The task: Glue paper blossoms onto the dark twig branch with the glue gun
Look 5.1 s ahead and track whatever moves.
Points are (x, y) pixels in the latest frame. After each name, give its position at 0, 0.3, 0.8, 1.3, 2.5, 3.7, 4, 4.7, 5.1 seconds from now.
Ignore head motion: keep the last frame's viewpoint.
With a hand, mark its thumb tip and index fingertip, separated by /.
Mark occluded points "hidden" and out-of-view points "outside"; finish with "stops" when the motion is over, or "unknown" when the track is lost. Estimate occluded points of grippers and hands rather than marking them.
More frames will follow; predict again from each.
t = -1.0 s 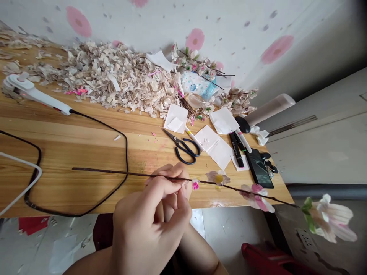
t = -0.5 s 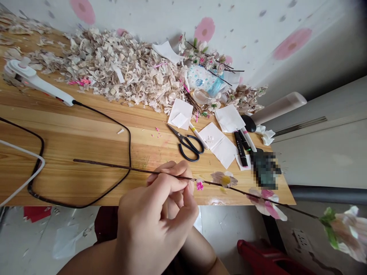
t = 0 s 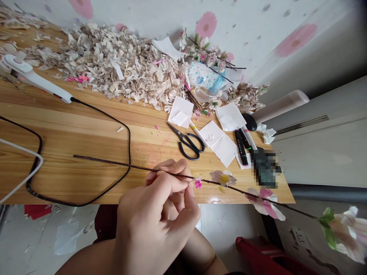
dark twig with paper blossoms: (203, 180) (202, 181) (201, 183) (180, 155) (170, 155) (164, 160) (164, 161) (166, 164) (169, 152)
left hand: (185, 188)/(186, 194) (185, 188)/(186, 195) (187, 189)/(187, 194) (130, 200)/(133, 183) (144, 196)/(156, 203) (146, 200)/(155, 219) (146, 201)/(155, 220) (147, 204)/(156, 224) (155, 191)/(157, 217)
right hand: (165, 172)/(157, 177) (178, 180)/(163, 179) (177, 180)/(165, 177) (151, 173)/(158, 179) (174, 169)/(179, 169) (170, 173)/(172, 172) (170, 172)/(172, 172) (173, 174)/(175, 173) (162, 182)/(160, 183)

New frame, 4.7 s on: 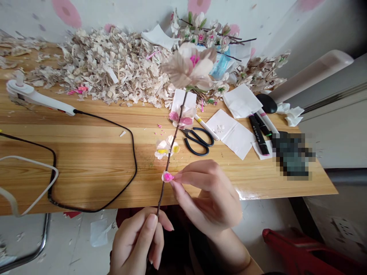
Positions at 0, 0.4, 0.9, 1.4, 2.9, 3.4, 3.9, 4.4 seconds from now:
dark twig with paper blossoms: (167, 167) (168, 155) (257, 136) (245, 140) (242, 139) stops
white hot glue gun: (36, 95) (36, 95) (36, 95) (36, 95) (36, 95) (36, 95) (36, 95) (38, 103)
small white paper petal: hidden hidden hidden hidden (171, 176) (168, 179) (155, 179) (113, 178)
left hand: (152, 211)/(165, 229) (160, 195)/(166, 222) (178, 192)/(184, 200) (167, 193)/(173, 200) (166, 180)/(168, 183) (163, 183)/(165, 186) (150, 182)/(151, 184) (109, 181)/(113, 181)
right hand: (174, 179)/(173, 180) (165, 187)/(163, 188) (256, 143)/(254, 148) (241, 132)/(241, 131) (169, 179)/(171, 178) (169, 180)/(170, 183) (164, 183)/(163, 183) (63, 118)/(62, 110)

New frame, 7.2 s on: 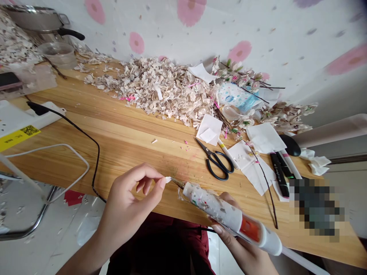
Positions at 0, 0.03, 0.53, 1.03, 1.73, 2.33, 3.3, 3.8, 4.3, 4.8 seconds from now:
dark twig with paper blossoms: (264, 173) (264, 173) (264, 173) (264, 173) (264, 173) (281, 176) (260, 208) (244, 239) (232, 239) (232, 237)
white hot glue gun: (227, 215) (225, 214) (189, 102) (135, 96) (105, 92) stops
small white paper petal: (168, 180) (168, 180) (147, 195) (140, 189) (142, 186) (181, 192) (240, 212) (227, 232) (227, 228) (226, 226)
left hand: (161, 178)/(161, 187) (161, 179)/(160, 188) (143, 193)/(143, 199) (139, 186)/(138, 197) (144, 190)/(138, 189) (183, 194)/(173, 195) (234, 206)/(229, 227) (222, 226)/(213, 246) (222, 224)/(219, 241) (222, 226)/(216, 240)
right hand: (211, 222)/(207, 220) (211, 221)/(207, 220) (188, 124)/(187, 119) unknown

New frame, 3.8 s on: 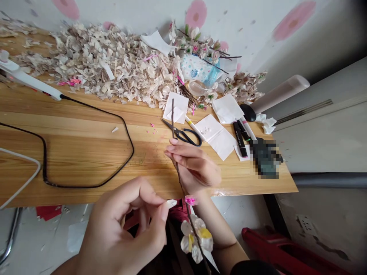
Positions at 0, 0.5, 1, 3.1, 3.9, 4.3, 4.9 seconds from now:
dark twig with paper blossoms: (187, 205) (182, 206) (178, 205) hidden (164, 202) (162, 200) (160, 198)
small white paper petal: (171, 203) (174, 200) (174, 198) (163, 197) (162, 197) hidden hidden
left hand: (166, 200)/(157, 221) (171, 198)/(165, 214) (172, 199)/(163, 214) (157, 202)/(163, 195) (154, 199)/(158, 202) (152, 201)/(151, 214) (152, 198)/(146, 217)

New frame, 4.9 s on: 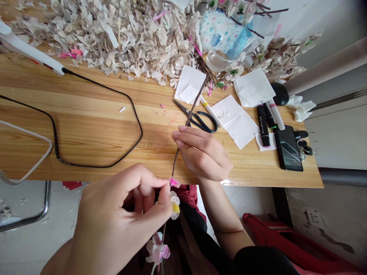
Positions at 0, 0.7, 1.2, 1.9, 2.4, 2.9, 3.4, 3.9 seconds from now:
dark twig with paper blossoms: (171, 186) (166, 181) (272, 120) (255, 130) (246, 135) stops
small white paper petal: hidden hidden hidden hidden hidden (179, 140) (173, 144) (167, 141)
left hand: (162, 184)/(155, 204) (150, 171)/(156, 177) unknown
right hand: (178, 147)/(173, 149) (175, 144)/(170, 148) (280, 122)/(277, 124) (238, 118)/(235, 115) (226, 113)/(220, 116) (181, 139)/(183, 142) (169, 147)/(173, 147) (198, 129)/(198, 133)

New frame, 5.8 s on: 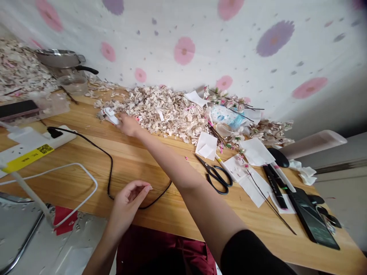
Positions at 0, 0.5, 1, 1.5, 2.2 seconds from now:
white hot glue gun: (111, 117) (202, 126) (225, 217) (222, 213) (224, 216)
small white paper petal: (151, 188) (150, 179) (172, 181) (175, 185) (176, 187)
left hand: (150, 187)/(148, 186) (150, 178)/(148, 179) (171, 178)/(170, 181) (175, 182)/(173, 185) (174, 184)/(172, 187)
right hand: (111, 119)/(119, 121) (197, 146)/(188, 145) (213, 230)/(210, 229) (213, 225)/(207, 230) (217, 224)/(214, 231)

